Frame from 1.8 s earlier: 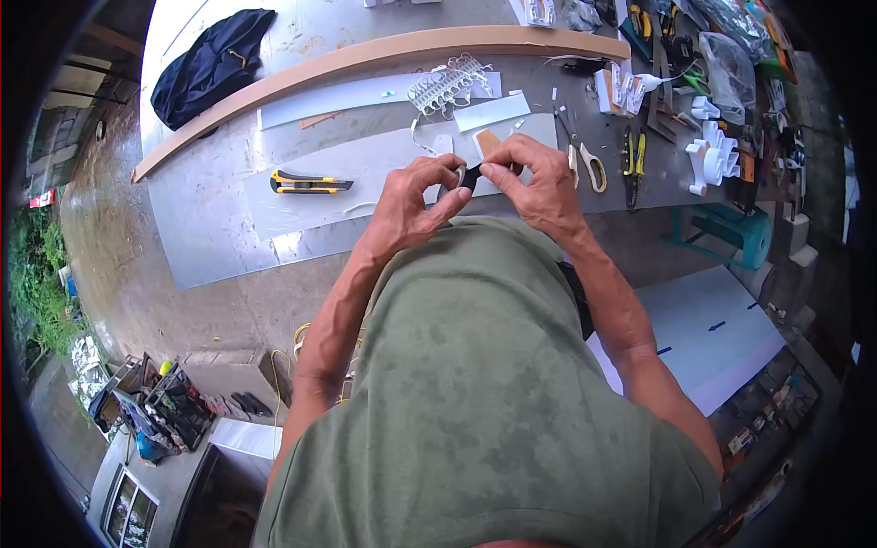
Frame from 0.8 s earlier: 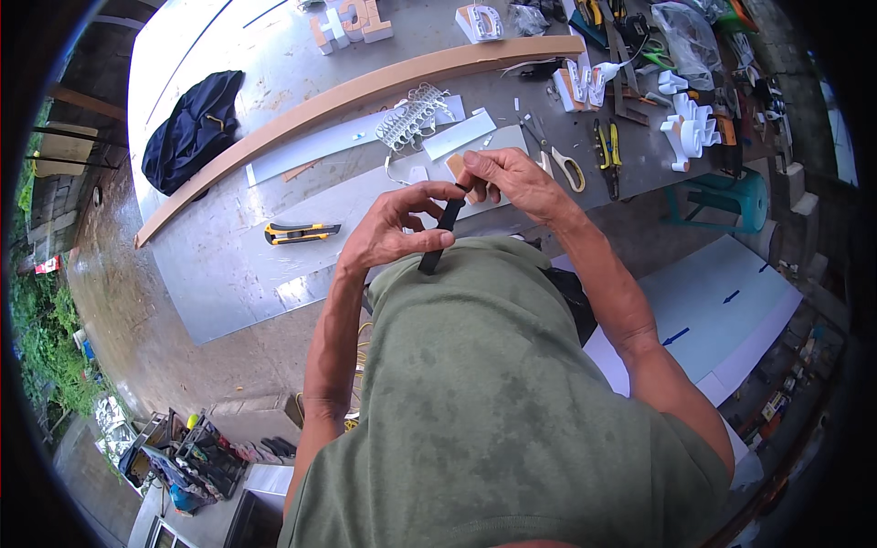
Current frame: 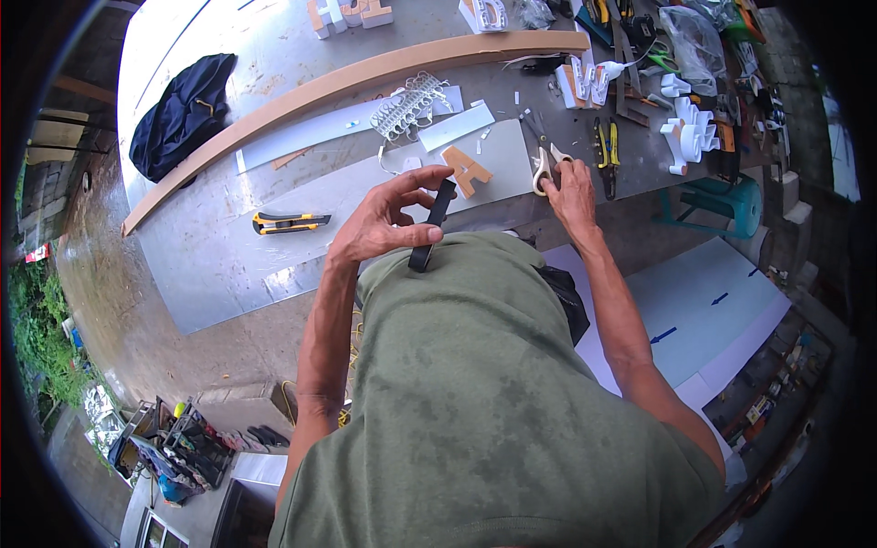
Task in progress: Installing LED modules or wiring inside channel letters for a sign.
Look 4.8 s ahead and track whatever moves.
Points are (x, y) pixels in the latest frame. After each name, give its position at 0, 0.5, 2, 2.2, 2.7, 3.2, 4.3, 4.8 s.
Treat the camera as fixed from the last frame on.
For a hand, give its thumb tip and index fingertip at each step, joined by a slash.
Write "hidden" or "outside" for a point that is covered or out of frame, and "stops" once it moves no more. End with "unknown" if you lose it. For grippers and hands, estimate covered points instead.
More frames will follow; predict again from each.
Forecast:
roll of black electrical tape: (419, 256) (423, 261) (432, 261) (431, 262) (428, 259) hidden hidden (500, 157)
cream-handled scissors: (547, 155) (552, 162) (516, 229) (517, 231) (522, 231) (545, 157) (554, 160) (554, 160)
small piece of black tape: hidden hidden hidden hidden (445, 162) hidden hidden (444, 204)
short white LED module string with wire leads: (391, 169) hidden hidden hidden hidden hidden hidden (396, 202)
left hand: (442, 240)/(447, 177) (440, 249)/(438, 160) (449, 252)/(445, 155) (449, 253)/(443, 157) (446, 251)/(433, 147) (533, 152)/(530, 73) (424, 148)/(429, 121) (379, 229)/(370, 214)
right hand: (542, 184)/(559, 170) (557, 186)/(559, 176) (532, 248)/(520, 233) (530, 247)/(518, 232) (541, 251)/(531, 236) (554, 171)/(560, 164) (456, 156)/(461, 151) (449, 203)/(448, 205)

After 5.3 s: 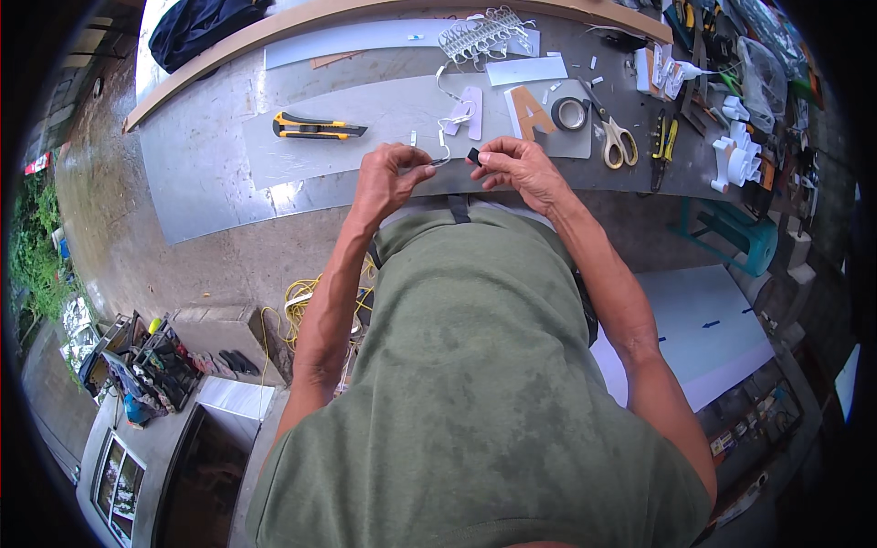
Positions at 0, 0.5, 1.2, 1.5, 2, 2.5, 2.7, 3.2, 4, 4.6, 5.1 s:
small piece of black tape: (474, 156) (460, 129) (465, 94) (464, 118) (459, 110) (458, 112) (459, 110) (454, 107) (458, 123) (455, 123) (460, 139)
short white LED module string with wire leads: (445, 134) (446, 140) (443, 108) (446, 105) (452, 106) (452, 107) (453, 106) (454, 105) (459, 114) (452, 120) (459, 135)
left hand: (431, 174)/(426, 163) (447, 152)/(440, 137) (438, 128)/(435, 119) (444, 127)/(441, 117) (448, 124)/(445, 116) (449, 125)/(445, 117) (449, 124)/(446, 117) (449, 117)/(449, 111) (448, 131)/(444, 128) (446, 134)/(441, 126) (450, 148)/(443, 144)
right hand: (481, 155)/(477, 157) (472, 130)/(462, 127) (477, 99)/(467, 97) (476, 118)/(468, 117) (473, 111)/(463, 112) (472, 112)/(462, 112) (471, 112)/(461, 109) (470, 112)/(458, 107) (492, 121)/(477, 116) (471, 135)/(446, 113) (480, 139)/(452, 124)

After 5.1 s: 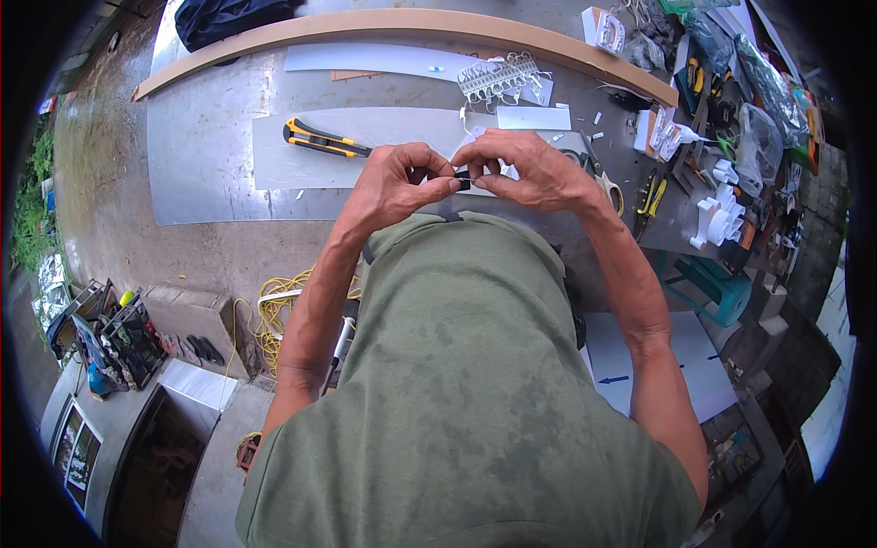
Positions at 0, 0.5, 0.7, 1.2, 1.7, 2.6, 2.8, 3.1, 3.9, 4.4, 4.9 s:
small piece of black tape: (463, 179) (463, 178) (462, 177) (468, 173) (475, 192) (477, 189) (477, 181) (487, 181) (479, 165) (475, 168) (477, 181)
short white LED module string with wire leads: (463, 175) (463, 174) (462, 174) (465, 172) (471, 184) (476, 184) (477, 180) (485, 179) (479, 174) (473, 176) (475, 181)
left hand: (453, 186)/(446, 180) (455, 182)/(448, 175) (454, 180)/(447, 173) (457, 178)/(458, 169) (465, 193)/(464, 180) (468, 187)/(461, 186) (469, 191)/(467, 180) (482, 192)/(480, 176) (471, 174)/(471, 172) (467, 181)/(462, 177) (462, 186)/(463, 180)
right hand: (482, 182)/(459, 164) (475, 180)/(467, 171) (476, 175)/(467, 168) (470, 170)/(470, 168) (479, 192)/(481, 182) (484, 202)/(479, 181) (485, 195)/(484, 178) (491, 191)/(492, 178) (486, 182)/(490, 171) (486, 183)/(483, 172) (481, 191)/(485, 184)

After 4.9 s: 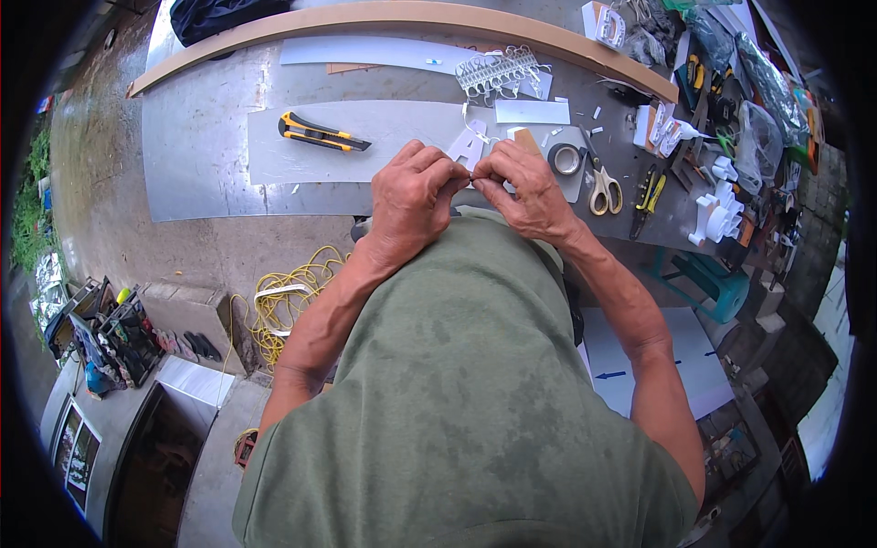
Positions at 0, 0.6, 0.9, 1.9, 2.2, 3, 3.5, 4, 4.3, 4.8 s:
small piece of black tape: (474, 174) (477, 188) (479, 189) (474, 197) (472, 196) (487, 197) (482, 191) stops
short white LED module string with wire leads: (473, 174) (478, 183) (480, 183) (472, 190) (472, 191) (502, 152) stops
left hand: (460, 180)/(460, 174) (470, 187)/(468, 176) (476, 187)/(469, 184) (464, 191)/(466, 193) (465, 195)/(467, 196) (475, 206)/(479, 195) (469, 191)/(468, 195) (475, 199)/(464, 191) (467, 195)/(465, 183) (474, 196)/(478, 183)
right hand: (479, 185)/(483, 177) (481, 188)/(492, 182) (484, 189)/(491, 181) (489, 196)/(476, 185) (491, 198)/(478, 186) (491, 205)/(494, 197) (488, 203)/(488, 190) (489, 196)/(489, 184) (485, 194)/(488, 185) (491, 190)/(497, 184)

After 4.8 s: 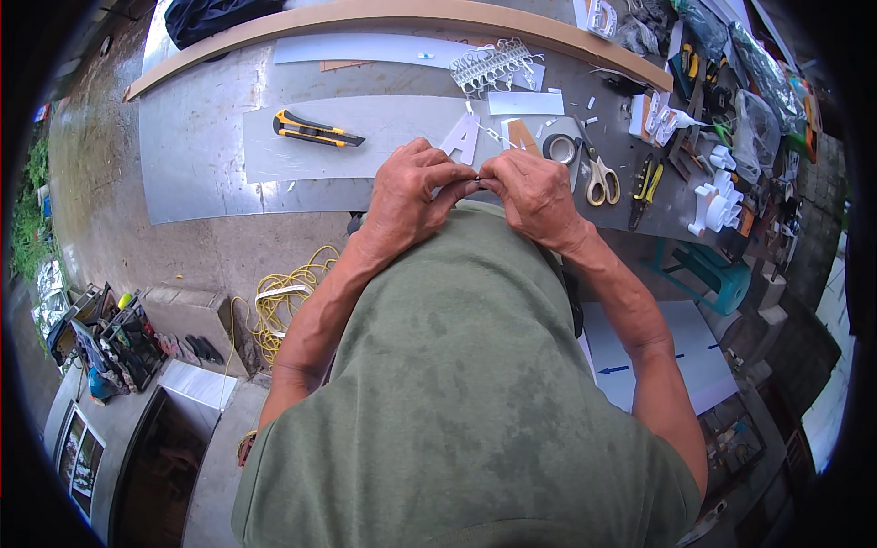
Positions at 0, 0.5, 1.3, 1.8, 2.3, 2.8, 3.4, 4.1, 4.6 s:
small piece of black tape: (473, 181) (476, 183) (470, 183) hidden hidden hidden (432, 128) hidden hidden
short white LED module string with wire leads: (493, 137) (491, 141) (495, 142) (488, 143) (492, 145) (492, 137) (463, 131) (420, 125) (446, 107)
tan-faced channel letter A: (521, 138) (521, 138) (521, 138) (521, 138) (521, 138) (521, 138) (521, 138) (539, 133) (540, 132)
left hand: (469, 188)/(473, 174) (464, 183)/(465, 185) (463, 189)/(465, 190) (473, 198)/(474, 186) (474, 195)/(470, 185) (471, 191)/(472, 180) (420, 127)/(423, 119) (373, 139)/(373, 132) (418, 142)/(434, 115)
right hand: (486, 181)/(492, 175) (483, 199)/(477, 173) (480, 191)/(481, 180) (483, 195)/(485, 191) (489, 179)/(485, 187) (479, 182)/(486, 185) (514, 108)/(505, 105) (482, 151)/(484, 133) (453, 137)/(456, 125)

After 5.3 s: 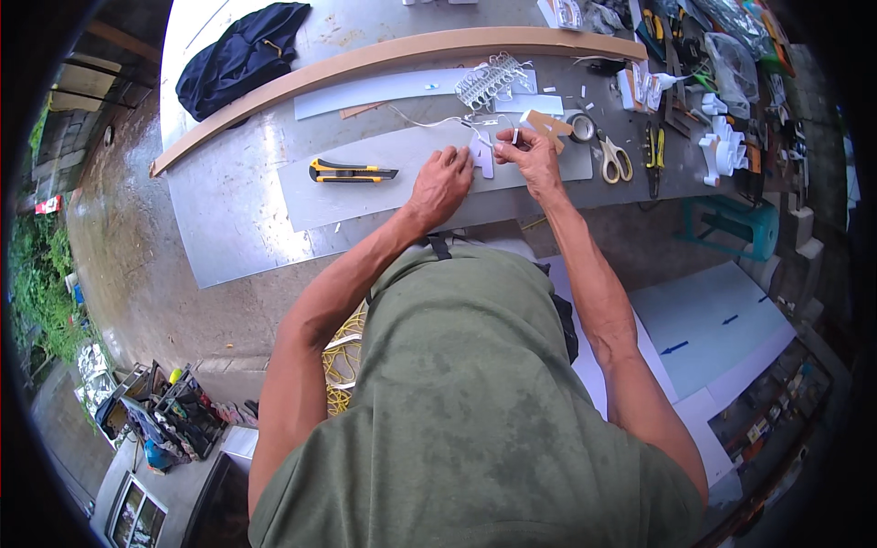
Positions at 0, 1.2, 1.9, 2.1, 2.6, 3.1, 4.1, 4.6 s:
short white LED module string with wire leads: (473, 127) (483, 123) (478, 131) (479, 132) (479, 136) (476, 138) stops
left hand: (465, 176)/(471, 155) (472, 170)/(483, 135) (474, 162)/(468, 145) (477, 148)/(468, 138) stops
right hand: (495, 143)/(496, 135) (493, 151)/(502, 153) (484, 159)/(497, 159) (485, 158)/(497, 159) (488, 166)/(491, 153) (481, 164)/(482, 154) (492, 183)/(486, 178) (490, 185)/(483, 179)

